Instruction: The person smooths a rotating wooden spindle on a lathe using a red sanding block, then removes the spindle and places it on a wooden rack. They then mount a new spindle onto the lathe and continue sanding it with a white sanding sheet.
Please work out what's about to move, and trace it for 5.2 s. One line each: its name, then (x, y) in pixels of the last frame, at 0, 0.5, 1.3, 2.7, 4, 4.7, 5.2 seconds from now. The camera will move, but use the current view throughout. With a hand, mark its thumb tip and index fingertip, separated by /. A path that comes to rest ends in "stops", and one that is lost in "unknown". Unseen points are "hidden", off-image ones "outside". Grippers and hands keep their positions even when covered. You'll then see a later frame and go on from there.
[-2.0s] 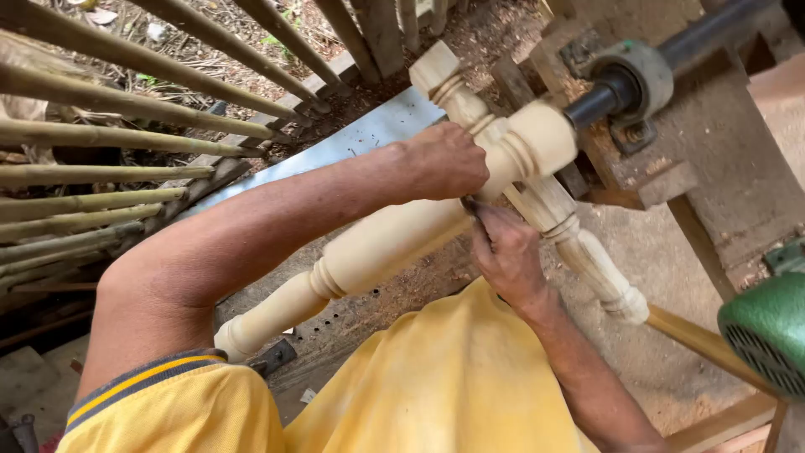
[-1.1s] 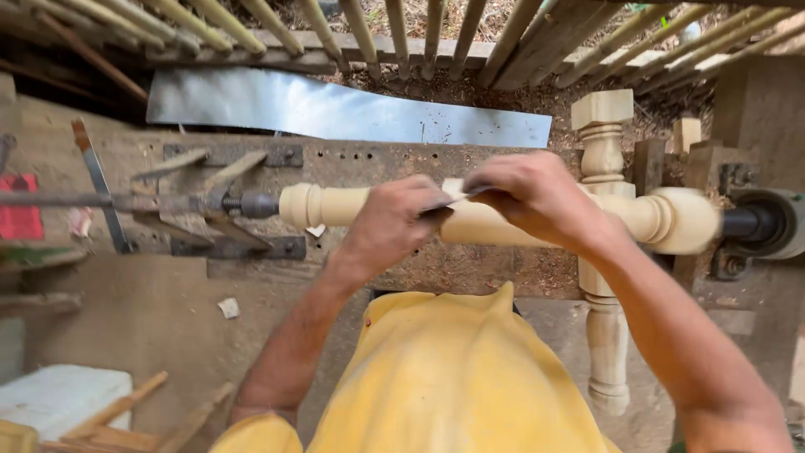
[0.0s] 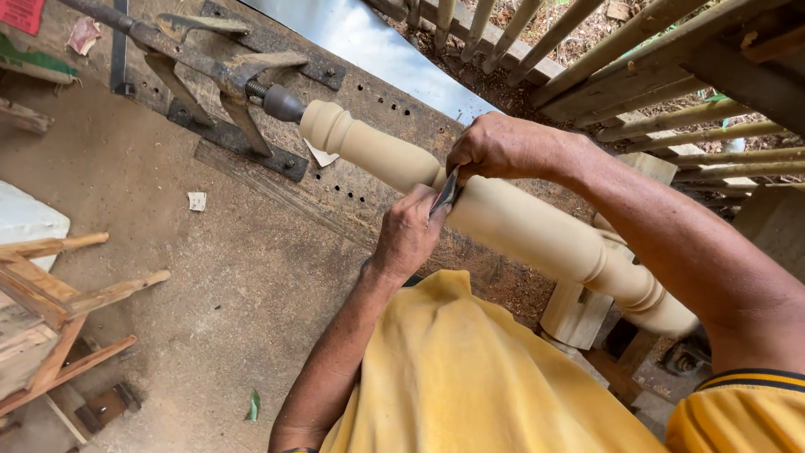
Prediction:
red-backed dark sandpaper piece: (445, 193) (451, 206) (418, 189) (402, 181) (402, 189) (302, 163) (301, 165)
left hand: (443, 208)/(438, 205) (429, 227)/(444, 199) (421, 198)/(420, 197) (399, 196)/(390, 183) (392, 209)/(385, 188) (306, 178)/(279, 158) (304, 182)/(281, 159)
right hand: (460, 181)/(457, 174) (460, 186)/(438, 194) (424, 177)/(417, 174) (399, 172)/(393, 169) (410, 173)/(382, 176) (294, 151)/(267, 151) (297, 154)/(264, 151)

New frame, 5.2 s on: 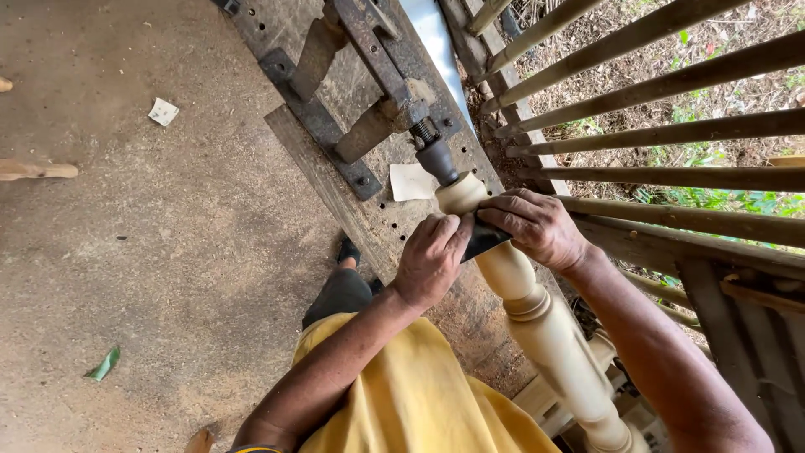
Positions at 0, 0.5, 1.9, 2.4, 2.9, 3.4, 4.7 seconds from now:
red-backed dark sandpaper piece: (484, 237) (478, 226) (469, 215) (466, 205) (471, 183) (581, 203) (520, 195)
left hand: (455, 237)/(465, 212) (461, 229)/(466, 209) (455, 217)/(454, 209) (461, 212)/(459, 204) (463, 193)/(458, 188) (494, 211)/(485, 205) (511, 177)/(527, 161)
right hand: (494, 231)/(480, 210) (493, 220)/(480, 206) (490, 211)/(489, 204) (488, 206)/(485, 203) (502, 197)/(498, 191) (593, 212)/(586, 213) (533, 218)/(525, 205)

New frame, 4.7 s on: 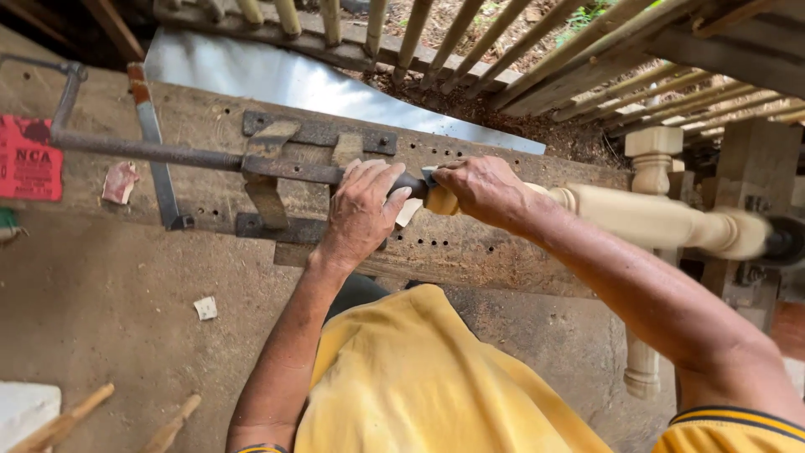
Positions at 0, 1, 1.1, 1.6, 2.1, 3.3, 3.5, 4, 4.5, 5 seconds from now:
red-backed dark sandpaper piece: (431, 175) (496, 280) (501, 273) (479, 261) (460, 276) (478, 174) (480, 165) (477, 173) (481, 169) (446, 271)
left hand: (406, 192)/(400, 166) (470, 226)/(489, 184) (479, 191)/(482, 160) (477, 282)/(484, 248) (419, 223)/(434, 224) (467, 184)/(459, 185) (471, 179)/(461, 184) (465, 181)/(451, 187) (470, 174)/(455, 190) (447, 260)/(439, 256)
right hand: (458, 177)/(444, 174) (512, 286)/(504, 277) (517, 281)/(512, 269) (498, 260)/(496, 257) (452, 314)/(474, 288) (483, 209)/(472, 208) (474, 211)/(476, 207) (481, 207)/(470, 212) (471, 221)/(478, 206) (511, 253)/(499, 253)

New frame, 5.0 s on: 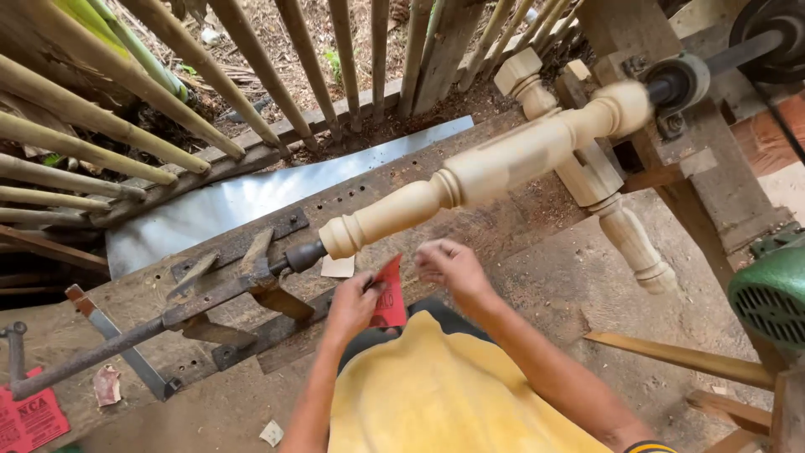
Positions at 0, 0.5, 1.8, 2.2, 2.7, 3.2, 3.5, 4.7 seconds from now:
red-backed dark sandpaper piece: (387, 294) (400, 185) (422, 160) (424, 163) (417, 156) (419, 159) (410, 159) (378, 235)
left hand: (381, 285)/(375, 285) (401, 182)/(398, 176) (425, 172)/(430, 164) (427, 177)/(427, 170) (419, 167)/(421, 158) (417, 169)/(423, 163) (404, 167)/(409, 167) (362, 237)/(365, 225)
right hand: (427, 249)/(421, 253) (421, 226)/(407, 203) (448, 203)/(435, 204) (448, 209)/(446, 208) (442, 203)/(437, 203) (436, 202)/(435, 205) (426, 204)/(409, 190) (459, 309)/(436, 301)

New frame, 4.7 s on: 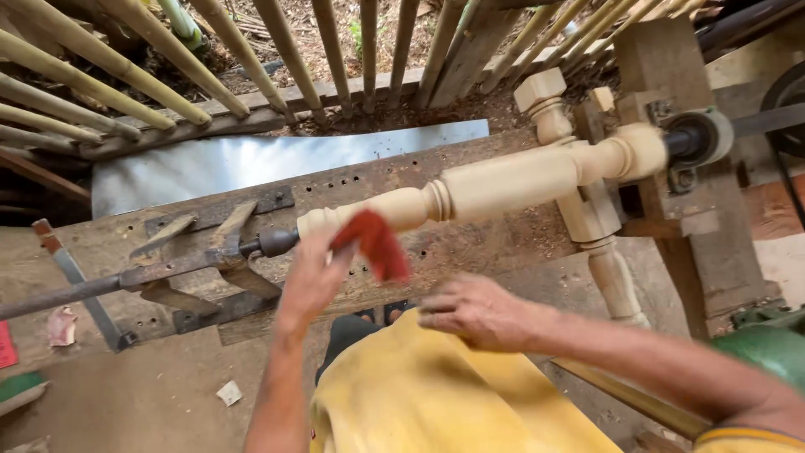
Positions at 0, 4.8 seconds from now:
right hand: (447, 327)/(425, 317) (559, 344)/(556, 342)

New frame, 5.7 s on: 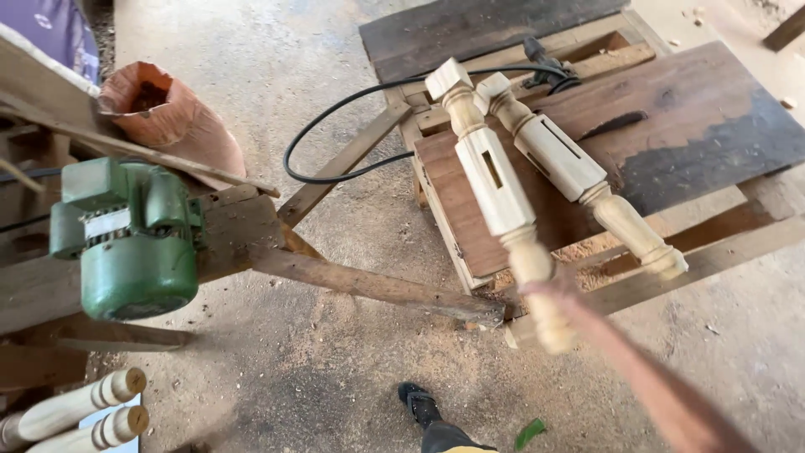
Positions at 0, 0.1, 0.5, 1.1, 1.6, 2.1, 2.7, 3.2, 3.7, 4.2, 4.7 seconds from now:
slotted turned wooden spindle: (499, 195) (489, 221) (313, 429) outside outside outside outside outside outside outside outside
right hand: (515, 292)/(531, 266) (475, 343)/(490, 315) outside outside outside (168, 447)/outside outside outside outside outside outside

